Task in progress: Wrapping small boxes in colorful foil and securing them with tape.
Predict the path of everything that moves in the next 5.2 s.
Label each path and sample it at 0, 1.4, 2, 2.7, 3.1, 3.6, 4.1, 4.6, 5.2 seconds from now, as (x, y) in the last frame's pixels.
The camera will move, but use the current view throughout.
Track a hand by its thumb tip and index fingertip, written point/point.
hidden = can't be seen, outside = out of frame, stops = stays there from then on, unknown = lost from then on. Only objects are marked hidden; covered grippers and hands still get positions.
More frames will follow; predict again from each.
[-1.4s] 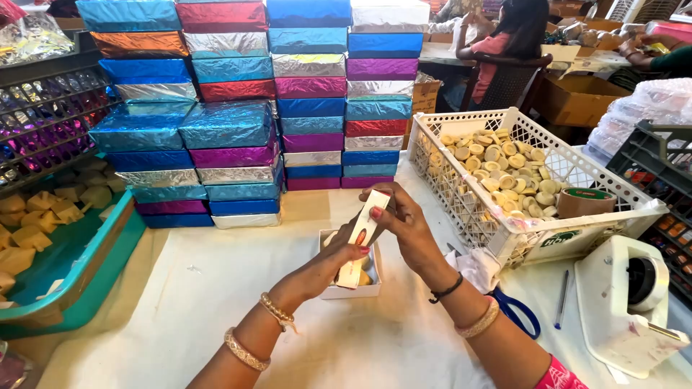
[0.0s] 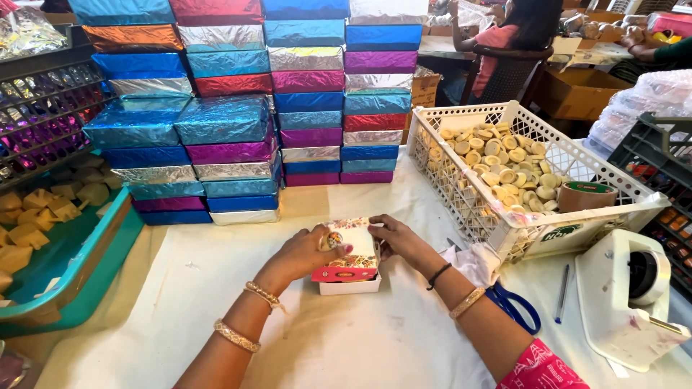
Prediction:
small floral sweet box: (347, 255) (346, 246) (348, 247) (346, 247) (351, 257) (353, 260) (358, 269) (365, 284) (353, 263)
left hand: (348, 252)/(326, 230) (361, 286)/(370, 269) (363, 279)/(372, 258) (370, 298)/(374, 278) (361, 264)/(333, 223) (357, 258)/(323, 223) (341, 243)/(334, 228) (347, 241)/(340, 242) (316, 217)/(317, 231)
right hand: (371, 228)/(368, 224) (369, 247)/(371, 232) (380, 249)/(367, 227) (384, 264)/(369, 233) (371, 258)/(371, 227) (358, 237)/(356, 219) (383, 217)/(364, 226) (389, 206)/(376, 239) (355, 224)/(351, 228)

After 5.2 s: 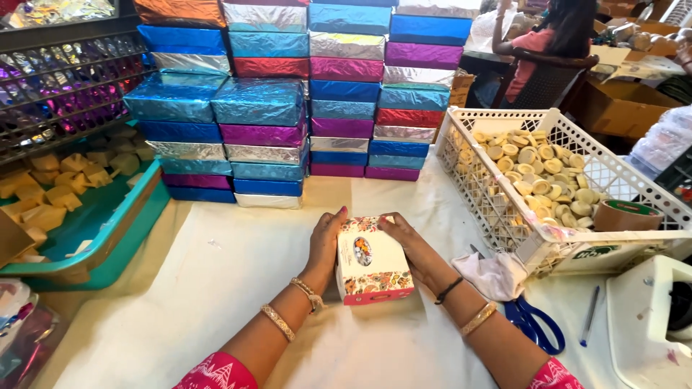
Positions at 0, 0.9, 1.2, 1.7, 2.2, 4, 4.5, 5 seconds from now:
small floral sweet box: (373, 260) (384, 243) (384, 248) (380, 237) stops
left hand: (343, 211)/(341, 225) (367, 229)/(345, 214) (377, 231)/(364, 222) (308, 354)/(301, 347) outside outside outside outside
right hand: (382, 222)/(377, 226) (410, 217)/(412, 222) (400, 221)/(404, 225) (403, 220)/(409, 225) (409, 206)/(410, 214) (362, 228)/(358, 229) (85, 377)/(91, 359) outside

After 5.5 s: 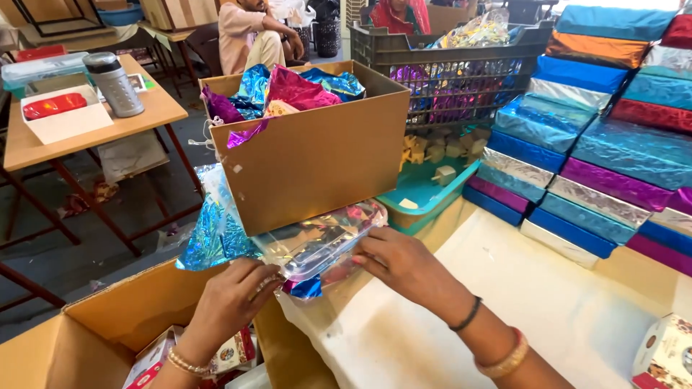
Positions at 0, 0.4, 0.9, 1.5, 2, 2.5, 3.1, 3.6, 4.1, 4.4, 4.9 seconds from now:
purple and silver foil sheet: hidden hidden (306, 261) (306, 261) (306, 261) (306, 261) (296, 256) (296, 264) (289, 268) (282, 270) (277, 268)
clear plastic container lid: (319, 238) (322, 238) (319, 234) (319, 229) (316, 229) (316, 227) (313, 226) stops
left hand: (277, 285)/(276, 271) (273, 288)/(286, 271) (306, 302)/(309, 285) (295, 312)/(301, 296) (286, 292)/(283, 285) (292, 295)/(292, 287) (288, 266)/(274, 256) (270, 284)/(268, 277) (274, 305)/(271, 301) (275, 315)/(273, 313) (269, 307)/(269, 295)
right hand: (357, 262)/(361, 255) (330, 280)/(324, 261) (330, 277)/(326, 258) (329, 264)/(322, 257) (322, 271)/(311, 262) (326, 262)/(313, 251) (321, 260)/(312, 250) (314, 263)/(314, 243) (314, 259)/(313, 247) (318, 269)/(315, 244) (317, 265)/(326, 249)

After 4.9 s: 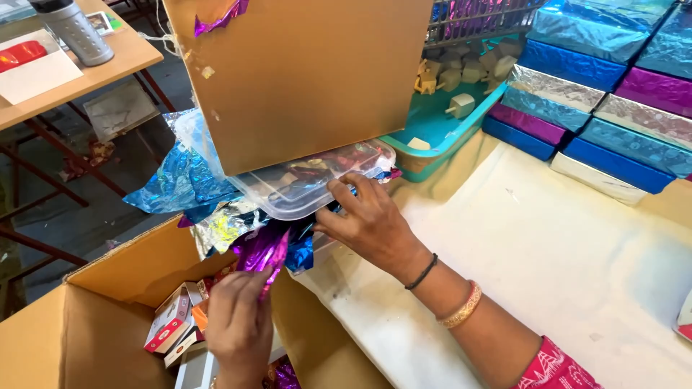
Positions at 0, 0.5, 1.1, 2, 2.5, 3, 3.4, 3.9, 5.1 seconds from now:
purple and silver foil sheet: (263, 251) (244, 256) (248, 263) (259, 271) (280, 276) (299, 282) (291, 283) (247, 318) hidden
left hand: (266, 283)/(264, 270) (231, 283)/(225, 285) (262, 286)/(259, 276) (285, 318)/(289, 298) (290, 301)/(287, 284) (293, 248)/(270, 208) (276, 222)/(279, 200) (269, 216)/(273, 199) (302, 230)/(299, 204)
right hand: (319, 231)/(329, 213) (322, 233)/(326, 210) (323, 231)/(332, 211) (319, 224)/(339, 215) (325, 218)/(340, 213) (330, 217)/(339, 210) (325, 243)/(315, 232) (323, 293)/(320, 288) unknown

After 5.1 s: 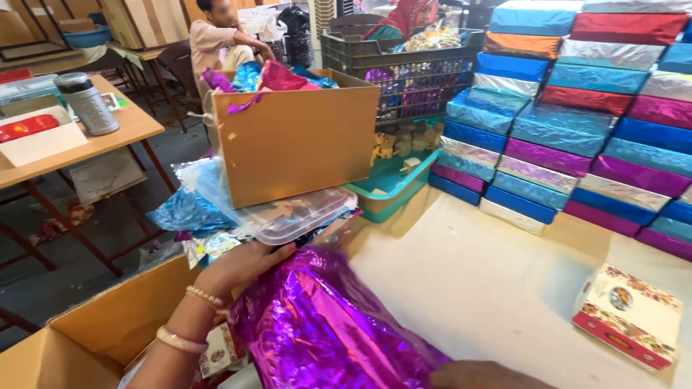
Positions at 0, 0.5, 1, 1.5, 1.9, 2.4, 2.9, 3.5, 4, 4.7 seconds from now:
small floral sweet box: (629, 313) (629, 313) hidden hidden hidden hidden (634, 301) (664, 317) outside (598, 308)
purple and silver foil sheet: hidden (438, 317) (587, 308) (580, 325) (584, 344) (564, 340) (542, 341) (536, 322) (561, 357) (563, 358)
left hand: (292, 249)/(288, 232) (335, 302)/(329, 263) (541, 267)/(550, 225) (533, 242)/(533, 240) (545, 267)/(542, 250) (549, 263)/(553, 257) (546, 270)/(550, 268) (550, 266)/(552, 248) (532, 267)/(535, 250) (537, 262)/(537, 255)

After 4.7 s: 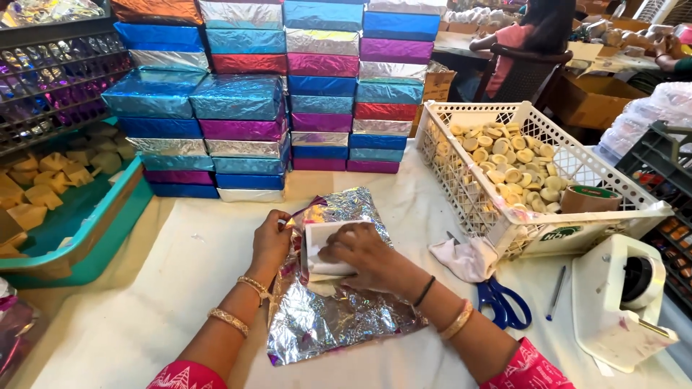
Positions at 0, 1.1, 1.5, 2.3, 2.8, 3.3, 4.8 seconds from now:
small floral sweet box: (330, 251) (342, 255) (342, 255) (342, 255) (341, 259) (345, 267) (348, 264)
left hand: (290, 226)/(288, 219) (296, 222)/(297, 205) (287, 211)/(292, 213) (317, 223)/(314, 221) (320, 233)/(318, 230) (323, 262)/(315, 256) (324, 281)/(337, 260)
right hand: (345, 287)/(324, 251) (371, 224)/(381, 202) (378, 222)/(374, 215) (398, 255)/(400, 252) (376, 282)/(386, 267) (377, 287)/(391, 268) (388, 233)/(380, 226)

